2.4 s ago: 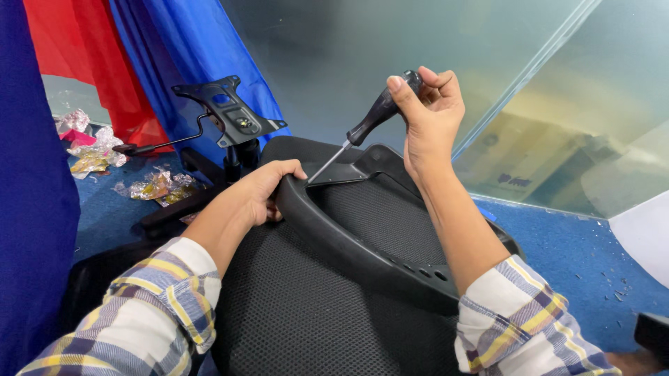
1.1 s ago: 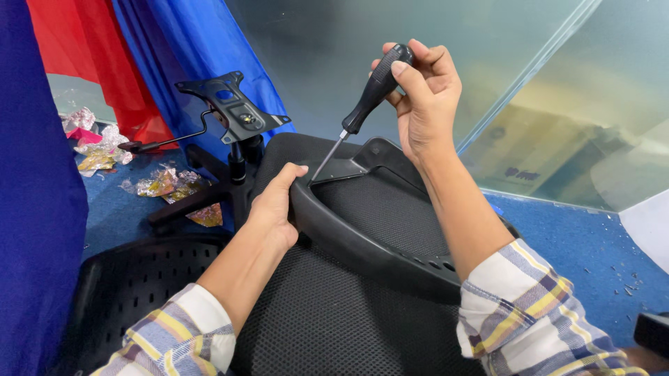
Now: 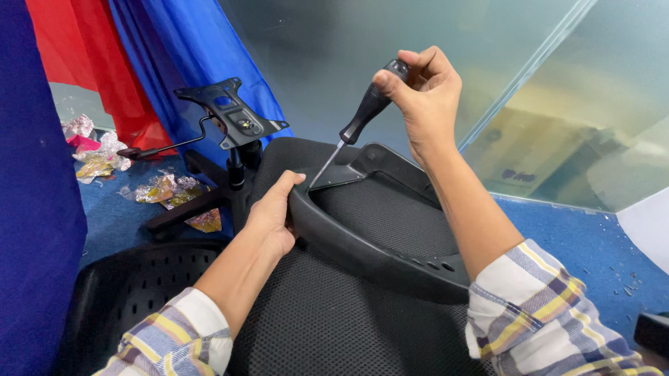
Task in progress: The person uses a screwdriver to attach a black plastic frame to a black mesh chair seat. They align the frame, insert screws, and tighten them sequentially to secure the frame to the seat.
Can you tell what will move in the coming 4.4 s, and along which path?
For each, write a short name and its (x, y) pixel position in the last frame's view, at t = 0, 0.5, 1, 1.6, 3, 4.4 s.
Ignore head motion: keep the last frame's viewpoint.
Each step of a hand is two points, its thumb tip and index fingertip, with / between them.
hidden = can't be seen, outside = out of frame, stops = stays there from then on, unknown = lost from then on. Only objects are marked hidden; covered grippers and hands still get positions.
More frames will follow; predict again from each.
right hand: (382, 64)/(400, 59) (390, 65)/(402, 61) (393, 72)/(404, 69) (379, 73)/(406, 71) (402, 81)/(413, 75) (386, 77)/(408, 66)

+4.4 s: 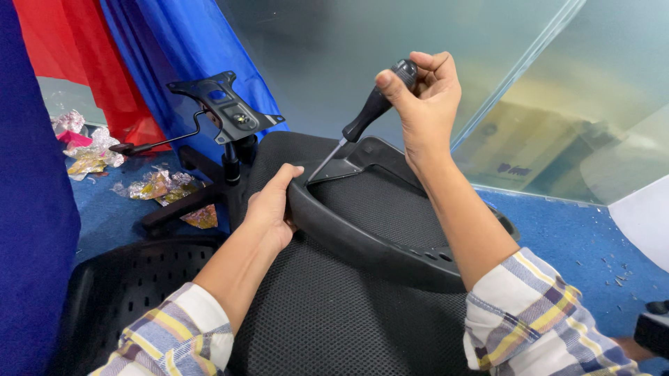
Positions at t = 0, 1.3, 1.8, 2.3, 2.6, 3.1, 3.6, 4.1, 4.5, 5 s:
black-handled screwdriver: (365, 117) (391, 220) (386, 221) (377, 222) (378, 220) (380, 232) (381, 231) (364, 215) (371, 221) (369, 218)
black plastic armrest frame: (361, 245) (360, 235) (357, 242) (359, 241) (357, 239) (355, 238) (363, 237) stops
left hand: (299, 167)/(300, 180) (288, 141)/(292, 170) (294, 156)/(297, 165) (303, 166)/(299, 175) (310, 168)/(310, 181) (309, 160)/(312, 184) (319, 167)/(312, 177) (322, 166)/(288, 172) (327, 164)/(317, 190) (319, 161)/(313, 182)
right hand: (385, 67)/(408, 56) (344, 207)/(362, 226) (331, 205)/(345, 223) (320, 195)/(321, 207) (327, 199)/(314, 199) (329, 203)/(314, 208) (329, 176)/(319, 186) (330, 186)/(319, 189) (329, 181)/(320, 190) (340, 189)/(325, 191)

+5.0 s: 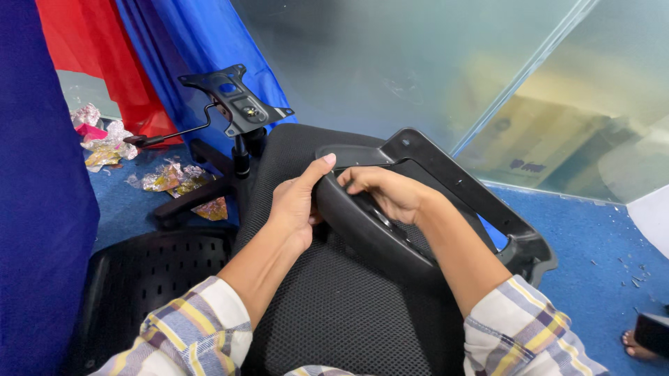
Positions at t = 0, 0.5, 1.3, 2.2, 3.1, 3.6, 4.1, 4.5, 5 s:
black-handled screwdriver: (378, 216) (417, 119) (411, 117) (400, 115) (386, 103) (379, 103) stops
black plastic armrest frame: (372, 232) (375, 236) (373, 234) (374, 240) stops
left hand: (329, 158)/(323, 179) (322, 158)/(317, 181) (321, 161)/(317, 181) (316, 166)/(313, 183) stops
right hand: (350, 187)/(335, 189) (457, 85)/(469, 65) (459, 88)/(478, 66) (442, 65)/(467, 61) (424, 57)/(439, 49) (413, 58)/(430, 43) (398, 53)/(425, 43) (416, 57)/(423, 38) (421, 51)/(413, 33)

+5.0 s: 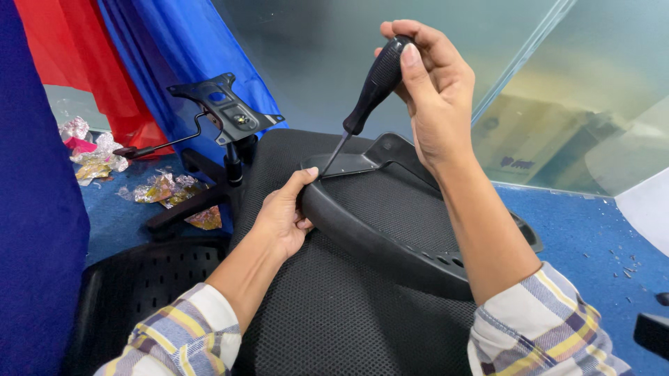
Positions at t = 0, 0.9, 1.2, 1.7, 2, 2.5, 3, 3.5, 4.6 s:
black-handled screwdriver: (365, 106) (379, 109) (379, 108) (381, 105) (379, 104) (381, 104) (388, 106) (398, 112) (414, 135)
small screw: hidden hidden hidden hidden hidden (322, 171) (322, 170) (325, 169) (337, 152)
left hand: (312, 170)/(306, 188) (313, 169)/(307, 188) (313, 170)/(307, 188) (311, 169)/(306, 187) (311, 168)/(305, 187) (310, 166)/(304, 186) (310, 163)/(304, 184) (312, 166)/(307, 185) (323, 171)/(317, 196)
right hand: (405, 49)/(397, 33) (411, 55)/(416, 37) (425, 60)/(424, 35) (404, 52)/(420, 26) (395, 49)/(412, 22) (403, 66)/(436, 29) (425, 61)/(436, 35) (431, 70)/(455, 41) (468, 108)/(467, 106)

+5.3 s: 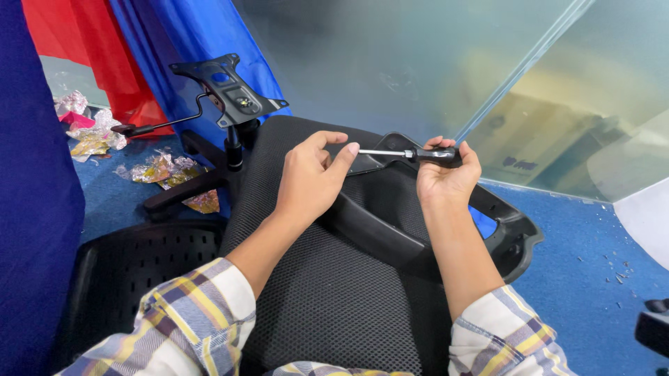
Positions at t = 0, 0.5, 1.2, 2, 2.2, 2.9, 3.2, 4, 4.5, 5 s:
black-handled screwdriver: (416, 155) (421, 185) (387, 210) (388, 223) (375, 224) (371, 223) (368, 227) (374, 231) (373, 231) (415, 228)
black plastic armrest frame: (378, 232) (378, 232) (374, 228) (360, 212) (360, 218) (358, 217) (355, 220) (357, 221) (357, 222) (377, 237)
left hand: (352, 150)/(341, 147) (301, 146)/(296, 161) (311, 149)/(304, 165) (316, 129)/(318, 152) (314, 128)/(318, 149) (294, 143)/(315, 146) (342, 131)/(327, 163) (348, 130)/(330, 157) (346, 133)/(325, 161) (343, 133)/(321, 163)
right hand: (466, 143)/(457, 143) (444, 130)/(434, 138) (336, 167)/(339, 177) (346, 150)/(354, 155) (340, 158)/(345, 158) (339, 159)/(343, 161) (337, 162)/(343, 167) (332, 170)/(338, 168) (334, 177)/(333, 170) (348, 205)/(348, 200)

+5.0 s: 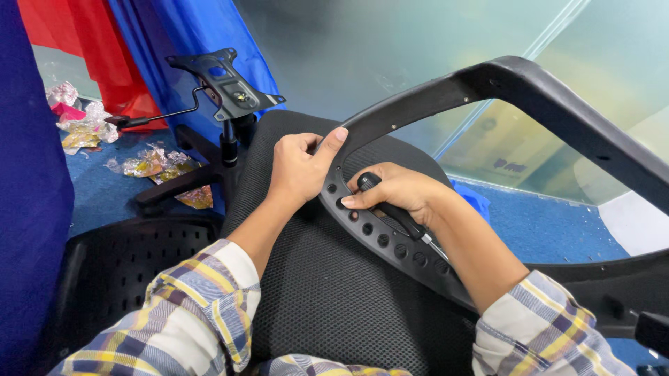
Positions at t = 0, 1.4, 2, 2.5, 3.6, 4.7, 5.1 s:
black-handled screwdriver: (413, 228) (398, 224) (387, 228) (390, 228) (423, 254) (420, 217) (453, 203)
black plastic armrest frame: (376, 235) (374, 234) (369, 224) (370, 224) (367, 227) (373, 206) (376, 209)
left hand: (343, 132)/(321, 162) (344, 135)/(330, 156) (344, 129)/(323, 163) (346, 129)/(321, 167) (328, 116)/(313, 153) (333, 134)/(323, 166) (334, 137)/(325, 167)
right hand: (347, 204)/(347, 199) (342, 180)/(342, 174) (338, 177)/(340, 170) (338, 178)/(341, 172) (350, 213)/(358, 204) (389, 163)/(381, 156) (389, 186)/(380, 184)

